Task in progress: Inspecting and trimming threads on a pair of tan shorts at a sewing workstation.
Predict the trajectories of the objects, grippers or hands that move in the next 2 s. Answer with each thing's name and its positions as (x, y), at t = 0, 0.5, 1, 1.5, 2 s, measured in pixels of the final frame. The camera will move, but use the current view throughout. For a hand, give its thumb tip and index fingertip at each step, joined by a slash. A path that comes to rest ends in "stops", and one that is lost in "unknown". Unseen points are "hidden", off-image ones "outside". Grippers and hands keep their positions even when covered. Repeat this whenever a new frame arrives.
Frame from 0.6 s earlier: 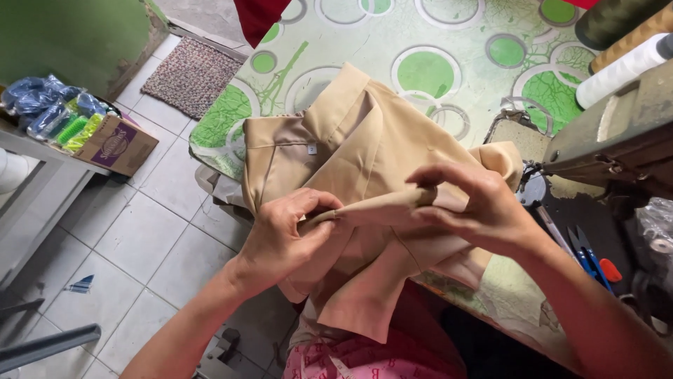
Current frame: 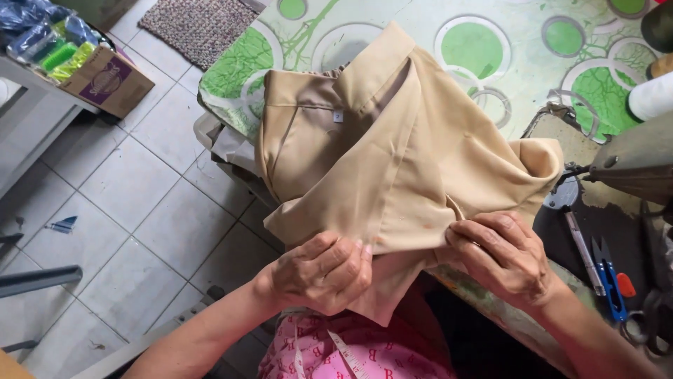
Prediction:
left hand: (366, 260)/(368, 254) (361, 259)/(375, 241) (355, 254)/(369, 233) (365, 260)/(375, 250) (367, 258)/(378, 236)

